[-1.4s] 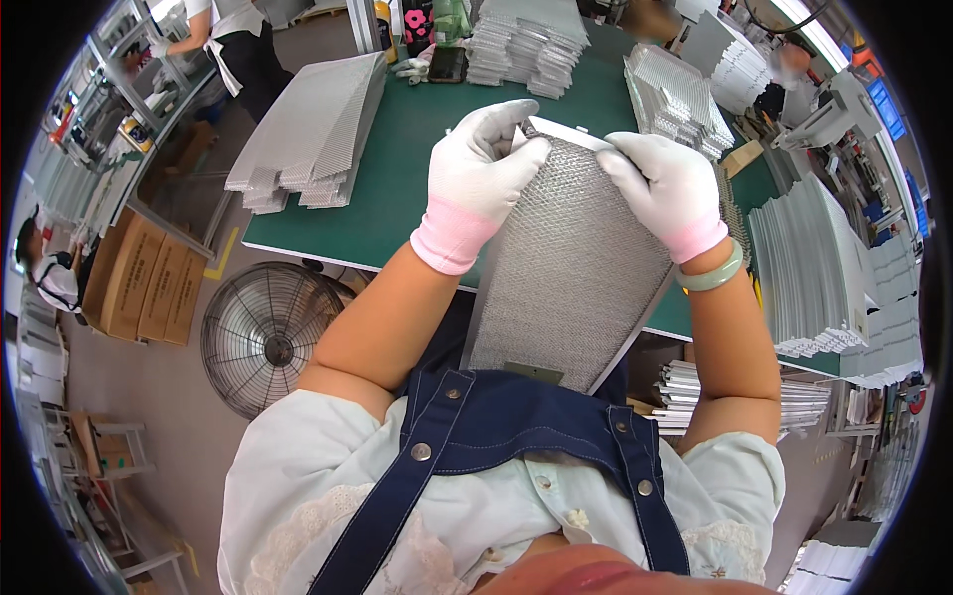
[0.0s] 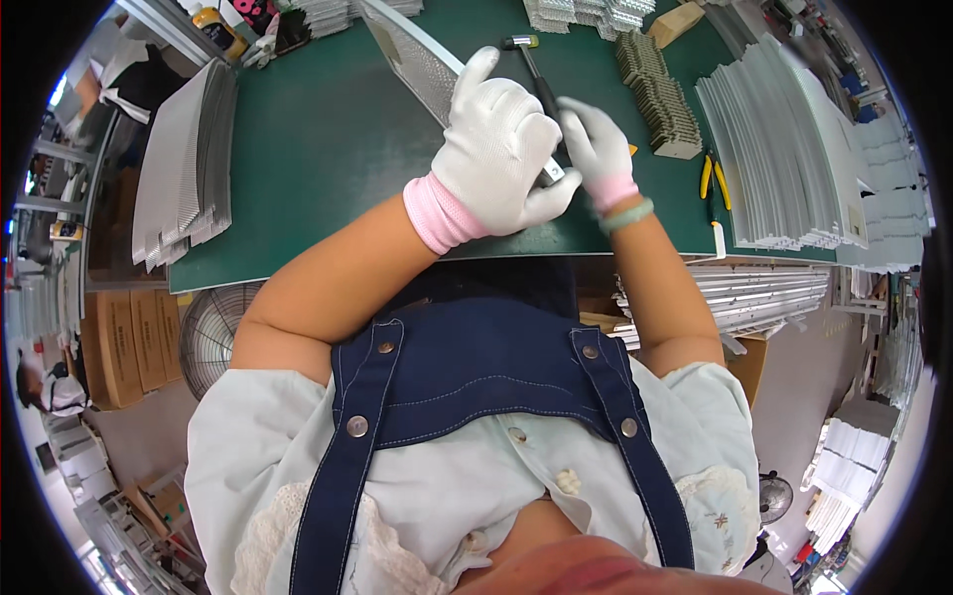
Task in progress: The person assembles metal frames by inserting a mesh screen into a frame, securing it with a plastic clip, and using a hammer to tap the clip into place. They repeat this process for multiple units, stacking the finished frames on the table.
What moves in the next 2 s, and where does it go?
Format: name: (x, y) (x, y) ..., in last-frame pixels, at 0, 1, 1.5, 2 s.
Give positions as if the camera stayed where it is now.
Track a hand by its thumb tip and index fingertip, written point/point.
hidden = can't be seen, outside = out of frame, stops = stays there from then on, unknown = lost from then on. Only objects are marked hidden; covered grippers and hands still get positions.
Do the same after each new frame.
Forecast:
metal-framed mesh filter: (447, 86) (444, 99) (437, 110) (434, 109)
hammer with yellow tip and black grip: (542, 86) (644, 181) (658, 180) (640, 190)
left hand: (559, 179)/(542, 148) (560, 186)/(540, 128) (556, 197)/(528, 147) (552, 202)/(529, 150)
right hand: (563, 119)/(563, 100) (701, 219)/(724, 207) (733, 210)/(736, 199) (684, 223)/(698, 206)

